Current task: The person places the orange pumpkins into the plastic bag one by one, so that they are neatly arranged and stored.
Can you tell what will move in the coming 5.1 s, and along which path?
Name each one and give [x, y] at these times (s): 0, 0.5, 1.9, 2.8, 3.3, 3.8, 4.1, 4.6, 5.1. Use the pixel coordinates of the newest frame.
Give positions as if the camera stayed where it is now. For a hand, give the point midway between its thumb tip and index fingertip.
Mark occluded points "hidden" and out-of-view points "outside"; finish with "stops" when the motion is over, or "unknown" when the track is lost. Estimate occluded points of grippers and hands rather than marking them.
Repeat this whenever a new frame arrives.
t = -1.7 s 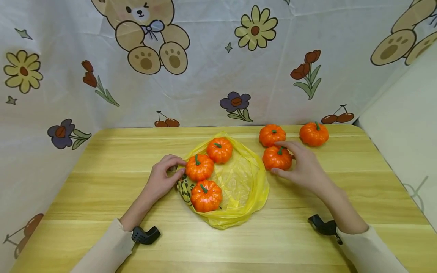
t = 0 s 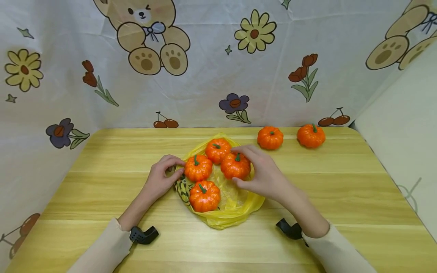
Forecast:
small orange pumpkin: [236, 167] [226, 172] [223, 174] stops
right hand: [236, 166] [224, 172] [224, 174] [232, 169] [256, 148] [298, 128] [312, 126] [316, 131] [312, 134]

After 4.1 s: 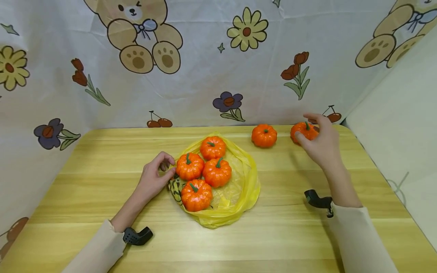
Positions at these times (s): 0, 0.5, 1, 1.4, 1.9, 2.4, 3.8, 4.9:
small orange pumpkin: [305, 133] [304, 134] [302, 134] [298, 138] [298, 140] [299, 140] [262, 141] [242, 160]
right hand: [305, 124] [309, 129] [305, 132] [302, 135] [302, 137] [303, 136] [264, 139] [244, 159]

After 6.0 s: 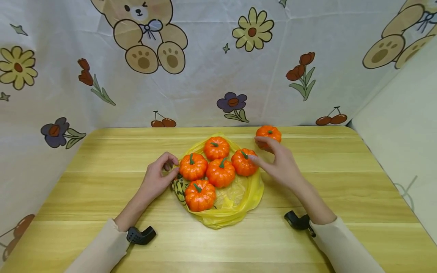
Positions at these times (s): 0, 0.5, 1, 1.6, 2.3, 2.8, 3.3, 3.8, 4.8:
small orange pumpkin: [268, 136] [268, 136] [269, 137] [270, 143] [277, 154] [267, 158] [243, 177] [237, 192] [238, 196]
right hand: [256, 148] [279, 133] [270, 134] [272, 140] [277, 150] [267, 156] [241, 177] [236, 192] [236, 196]

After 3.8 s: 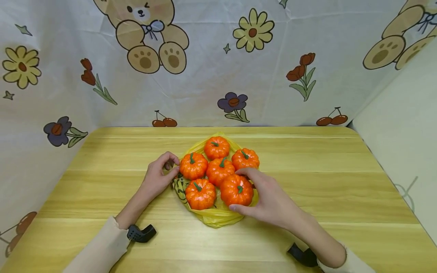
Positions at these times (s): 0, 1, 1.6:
right hand: [236, 191] [235, 195] [246, 175]

